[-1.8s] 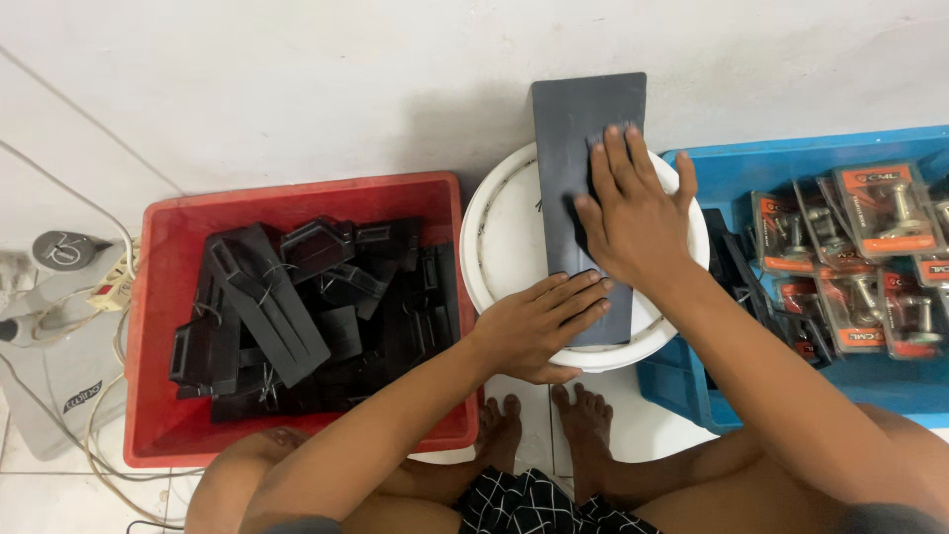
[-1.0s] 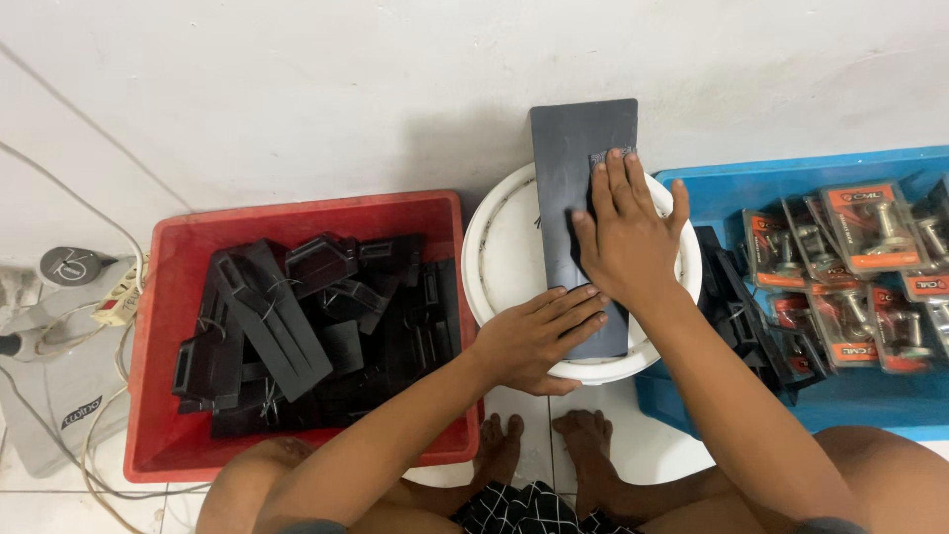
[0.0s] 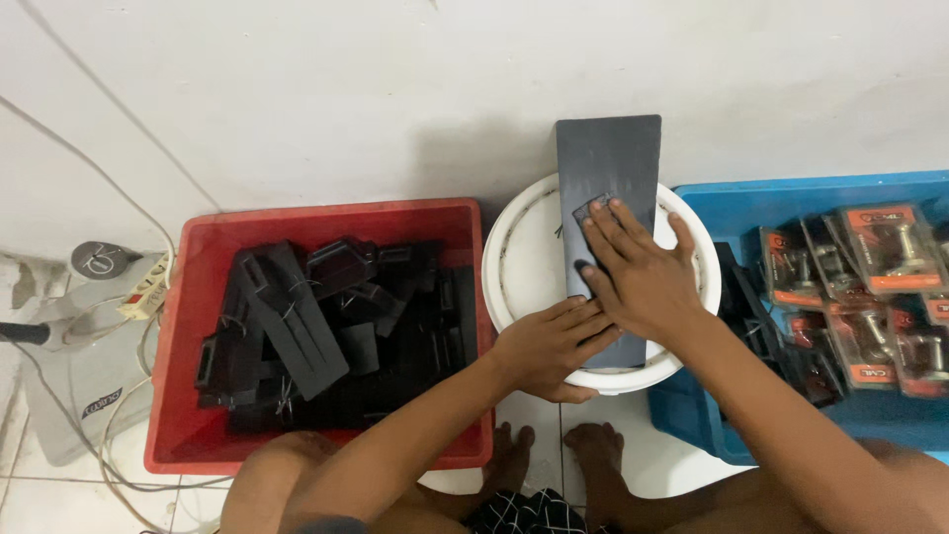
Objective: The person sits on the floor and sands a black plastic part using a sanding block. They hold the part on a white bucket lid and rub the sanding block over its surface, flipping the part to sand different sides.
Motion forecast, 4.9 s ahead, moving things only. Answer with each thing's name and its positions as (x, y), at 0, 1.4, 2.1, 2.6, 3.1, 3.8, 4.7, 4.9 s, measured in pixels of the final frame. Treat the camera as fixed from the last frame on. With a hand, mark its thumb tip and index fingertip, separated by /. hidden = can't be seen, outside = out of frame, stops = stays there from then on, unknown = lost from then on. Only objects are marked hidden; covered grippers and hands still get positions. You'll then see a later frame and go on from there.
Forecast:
small grey sanding block: (598, 215) (585, 236) (583, 170) (587, 137) (578, 133) (618, 172) (632, 165) (630, 177)
left hand: (599, 395)/(622, 331) (596, 398)/(597, 337) (600, 395)/(622, 330) (595, 392)/(618, 327) (606, 395)/(604, 335) (602, 391)/(621, 328) stops
right hand: (584, 266)/(587, 225) (560, 295)/(569, 246) (544, 217)/(565, 172) (546, 178)/(574, 137) (524, 172)/(562, 135) (579, 213)/(605, 171) (590, 211)/(615, 167) (593, 220)/(614, 179)

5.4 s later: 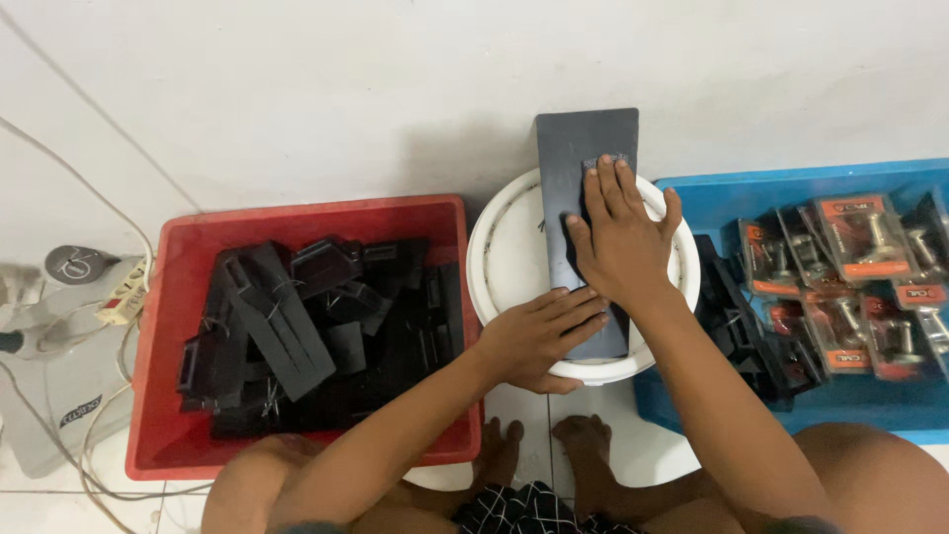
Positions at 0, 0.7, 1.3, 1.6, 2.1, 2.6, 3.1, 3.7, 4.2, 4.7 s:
small grey sanding block: (605, 172) (607, 154) (598, 165) (619, 163) (591, 165) (591, 190) (586, 191) (578, 196) (557, 140) (558, 124)
right hand: (571, 218)/(590, 174) (571, 199)/(591, 157) (564, 214)/(581, 169) (587, 203)/(603, 165) (563, 214)/(573, 172) (564, 237)/(576, 197) (554, 237)/(567, 195) (549, 243)/(561, 200) (529, 188)/(541, 142) (528, 170)/(544, 122)

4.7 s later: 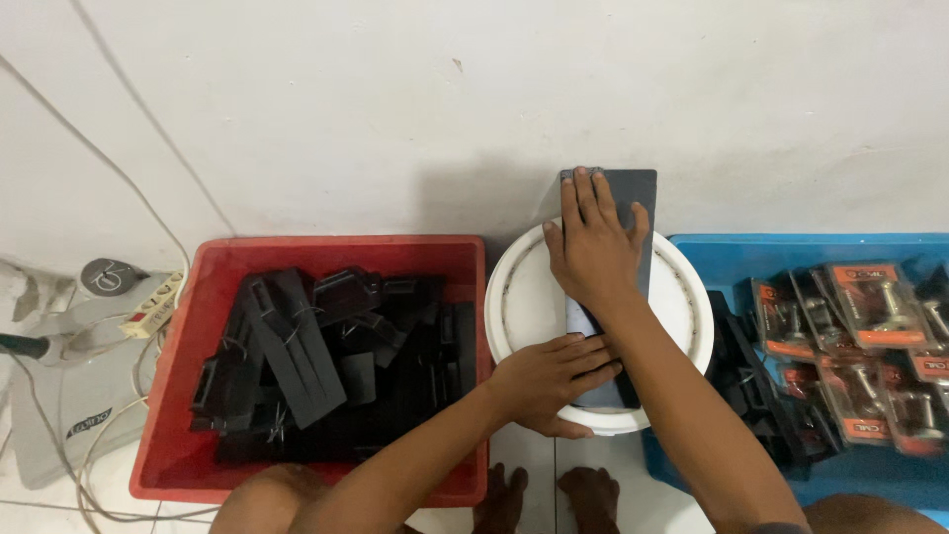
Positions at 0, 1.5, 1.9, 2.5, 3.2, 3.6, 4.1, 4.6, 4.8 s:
small grey sanding block: (581, 182) (636, 194) (638, 195) (629, 232) (637, 227) (634, 219) (638, 229) (630, 239) (633, 227)
right hand: (552, 223)/(568, 180) (606, 228)/(623, 191) (607, 226)/(626, 193) (596, 269)/(615, 232) (610, 255)/(623, 225) (606, 249)/(622, 215) (606, 261)/(623, 227) (592, 277)/(616, 234) (600, 266)/(618, 226)

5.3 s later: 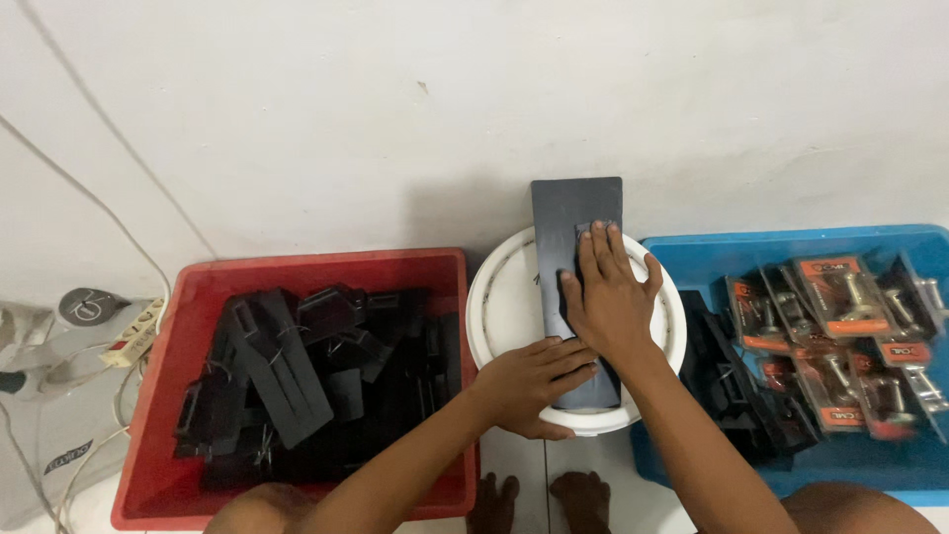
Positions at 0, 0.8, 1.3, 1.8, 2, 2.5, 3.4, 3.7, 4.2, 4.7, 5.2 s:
small grey sanding block: (598, 236) (562, 230) (579, 221) (602, 233) (576, 229) (584, 215) (596, 213) (585, 230) (577, 213) (592, 198) (603, 209)
right hand: (569, 272)/(584, 236) (534, 268)/(550, 228) (550, 254)/(568, 220) (565, 262)/(594, 225) (546, 269)/(561, 230) (551, 253)/(568, 214) (566, 245)/(581, 211) (551, 268)/(569, 231) (549, 250)/(564, 207) (562, 232)/(580, 195) (565, 233)/(595, 201)

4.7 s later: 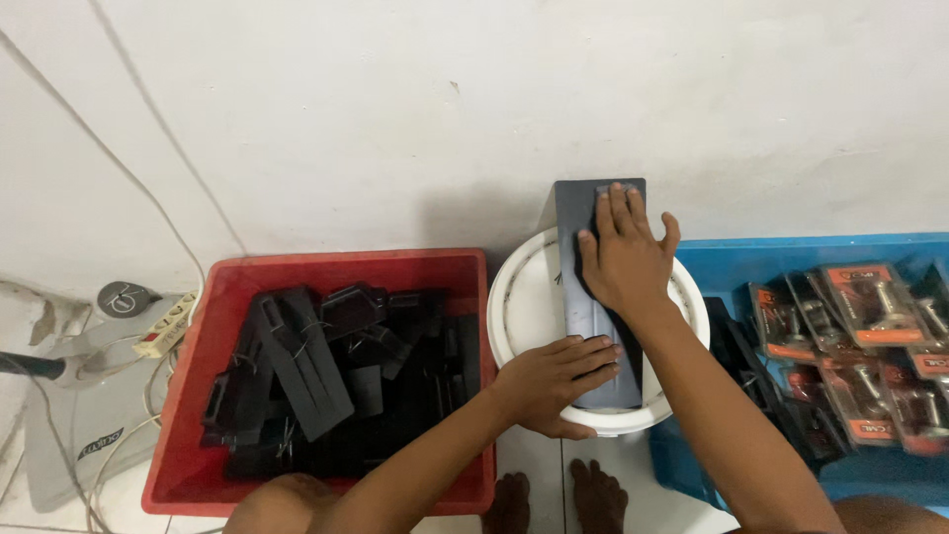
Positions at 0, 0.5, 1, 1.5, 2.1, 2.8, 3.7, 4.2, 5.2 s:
small grey sanding block: (617, 199) (629, 210) (604, 207) (589, 194) (572, 210) (575, 211) (599, 236) (615, 250) (622, 254)
right hand: (587, 232)/(605, 195) (590, 232)/(620, 202) (567, 236)/(591, 201) (547, 223)/(577, 194) (549, 247)/(557, 215) (559, 252)/(559, 217) (578, 275)/(582, 242) (600, 288)/(601, 256) (599, 290)/(606, 256)

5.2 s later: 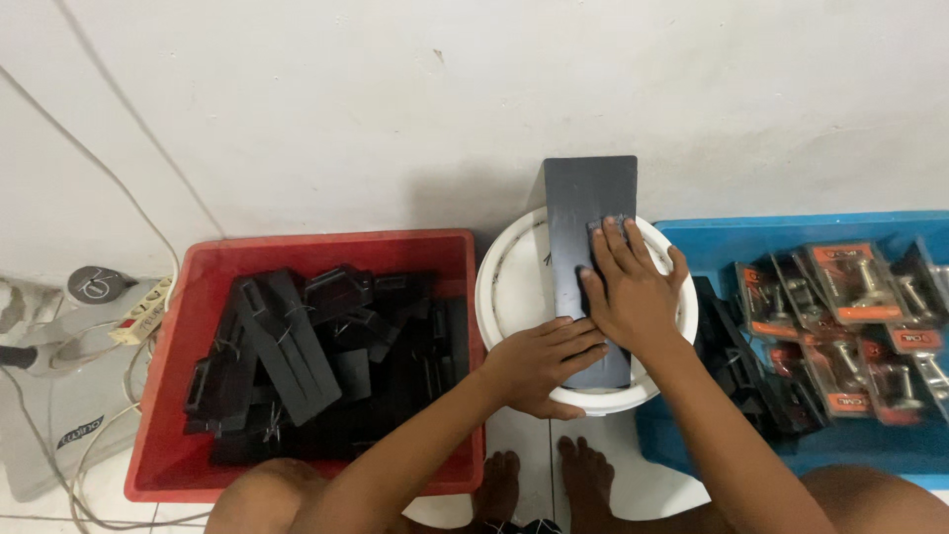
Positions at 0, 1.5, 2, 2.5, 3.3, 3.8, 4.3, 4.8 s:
small grey sanding block: (609, 233) (591, 255) (581, 252) (578, 257) (572, 253) (575, 248) (602, 245) (603, 263)
right hand: (586, 270)/(593, 235) (566, 293)/(577, 254) (567, 293)/(567, 253) (570, 299)/(565, 260) (561, 293)/(561, 255) (564, 289)/(561, 250) (585, 286)/(589, 245) (591, 299)/(590, 263)

